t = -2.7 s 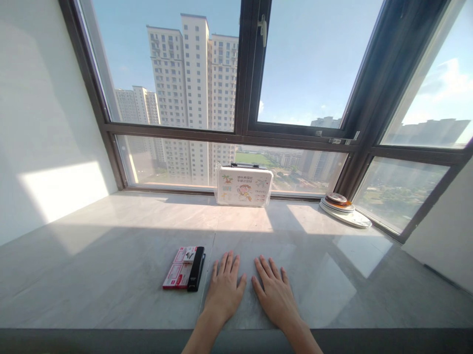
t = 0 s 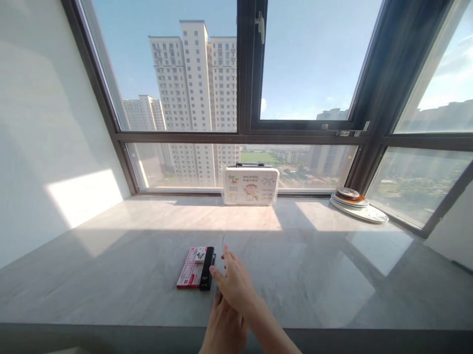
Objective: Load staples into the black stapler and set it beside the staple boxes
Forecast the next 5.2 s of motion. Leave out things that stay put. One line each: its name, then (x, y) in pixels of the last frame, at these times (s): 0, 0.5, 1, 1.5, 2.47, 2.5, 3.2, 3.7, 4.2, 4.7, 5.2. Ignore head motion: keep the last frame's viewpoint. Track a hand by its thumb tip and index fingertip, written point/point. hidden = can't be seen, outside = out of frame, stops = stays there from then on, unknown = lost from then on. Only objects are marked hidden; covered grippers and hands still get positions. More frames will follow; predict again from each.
black stapler: (208, 268) (244, 266) (250, 259) (263, 262) stops
pink staple box: (196, 275) (196, 275) (196, 275) (215, 279) (254, 287) (253, 287) (259, 289) stops
silver strip of staples: hidden hidden hidden hidden hidden hidden (260, 284) (260, 282) (244, 269) (243, 269) hidden
left hand: (247, 310)/(253, 283) (240, 298)/(244, 289) (246, 289)/(246, 267) (218, 279)/(216, 262) (246, 296)/(247, 273) (246, 296)/(247, 273) (247, 285)/(245, 276) (238, 271)/(235, 260) (241, 279)/(238, 272) (243, 271)/(242, 269) (243, 271)/(242, 270)
right hand: (216, 268)/(225, 245) (253, 271)/(239, 258) (252, 249)/(255, 246) (294, 268)/(289, 264) (265, 283)/(263, 283) (262, 285)/(259, 285) (271, 295)/(269, 279) (260, 286)/(258, 282) (246, 268)/(241, 269) (247, 269)/(242, 271) (249, 263)/(251, 272)

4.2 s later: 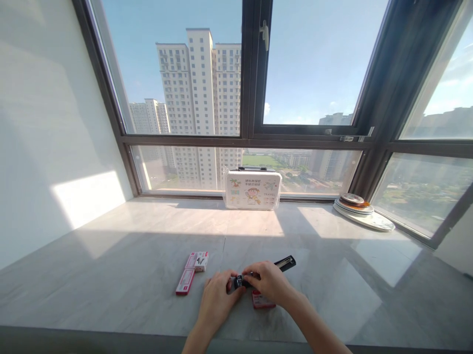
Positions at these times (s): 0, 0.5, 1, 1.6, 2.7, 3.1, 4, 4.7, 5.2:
black stapler: (262, 272) (262, 272) (262, 272) (263, 274) (255, 275) (286, 282) (263, 284) stops
pink staple box: (262, 301) (262, 301) (262, 301) (262, 301) (262, 301) (253, 291) (251, 295) hidden hidden
pink staple box: (185, 281) (185, 281) (185, 281) (185, 281) (185, 281) (185, 281) (187, 282) (254, 294) (256, 305)
left hand: (242, 287)/(239, 279) (244, 279)/(242, 276) (244, 279)/(243, 278) (245, 288)/(242, 278) (242, 287)/(246, 275) (250, 308)/(261, 283) (179, 298)/(185, 284) (261, 322)/(260, 278) (188, 279)/(189, 268)
right hand: (247, 276)/(242, 277) (248, 277)/(243, 279) (250, 271)/(252, 280) (252, 271)/(255, 282) (256, 275)/(259, 273) (282, 270)/(283, 276) (266, 282)/(265, 280) stops

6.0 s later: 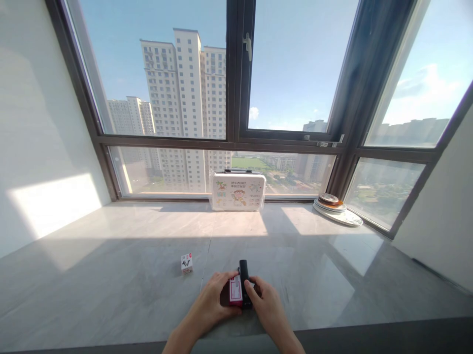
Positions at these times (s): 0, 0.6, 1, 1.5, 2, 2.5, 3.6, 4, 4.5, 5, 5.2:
black stapler: (245, 282) (245, 283) (246, 283) (254, 279) (307, 266) stops
pink staple box: (236, 303) (236, 303) (236, 302) (244, 299) (299, 277) stops
pink staple box: (235, 289) (236, 288) (235, 288) (243, 286) (300, 269) stops
small white printed box: (186, 263) (187, 263) (216, 268) (241, 267) (292, 256) stops
left hand: (239, 315)/(240, 274) (198, 261)/(196, 259) (218, 260)/(212, 277) (244, 263)/(235, 291) (295, 266)/(291, 265) (263, 252)/(259, 249) (242, 287)/(243, 266) (240, 287)/(243, 266) (239, 282)/(238, 265) unknown
right hand: (248, 280)/(246, 283) (249, 293)/(253, 277) (239, 313)/(240, 284) (248, 306)/(247, 286) (306, 283)/(307, 273) (329, 295)/(329, 288) (240, 280)/(240, 264) (240, 281)/(240, 265) (244, 278)/(242, 265) (243, 284)/(244, 266) unknown

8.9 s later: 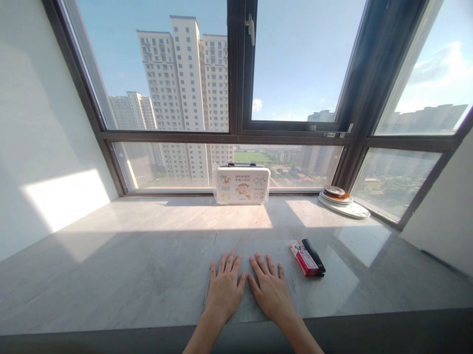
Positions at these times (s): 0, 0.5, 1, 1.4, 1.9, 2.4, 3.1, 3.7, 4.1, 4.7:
black stapler: (314, 258) (314, 258) (314, 258) (314, 258) (311, 256) (249, 262) (266, 274) (262, 277) (257, 267) (261, 265)
pink staple box: hidden hidden hidden hidden hidden hidden hidden (228, 265) (242, 286) (241, 287)
pink staple box: (307, 267) (307, 267) (307, 267) (307, 267) (304, 267) (258, 269) (193, 271) stops
pink staple box: (308, 261) (308, 261) (308, 261) (308, 261) (306, 260) (239, 264) (212, 248) stops
small white printed box: (297, 247) (297, 247) (297, 247) (297, 247) (295, 247) (239, 251) stops

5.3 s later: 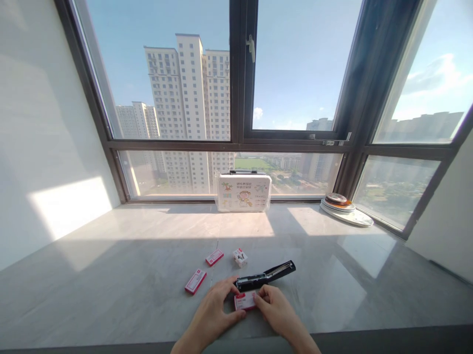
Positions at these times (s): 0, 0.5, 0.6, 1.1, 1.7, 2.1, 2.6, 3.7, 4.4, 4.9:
black stapler: (265, 277) (265, 277) (265, 277) (265, 277) (265, 277) (265, 276) (246, 277) (252, 277) (271, 272) (263, 277)
pink staple box: (246, 301) (247, 300) (245, 300) (242, 299) (249, 300) (250, 297) (253, 301) (210, 270) (239, 278) hidden
pink staple box: (214, 258) (214, 258) (214, 258) (214, 258) (214, 258) (214, 258) (214, 258) (214, 258) (229, 263) (235, 259)
left hand: (241, 316)/(240, 297) (239, 313)/(240, 295) (239, 312)/(240, 296) (237, 310)/(239, 294) (239, 293)/(237, 308) (244, 292)/(248, 286) (253, 303)/(252, 295) (213, 275)/(216, 252) (242, 278)/(235, 261) (247, 271)/(244, 258)
right hand: (253, 294)/(258, 304) (251, 280)/(248, 283) (245, 277)/(244, 282) (244, 296)/(242, 298) (259, 287)/(267, 308) (286, 271)/(282, 267) (244, 281)/(248, 273) (253, 277)/(257, 272) (266, 261)/(270, 263) (261, 269)/(259, 266)

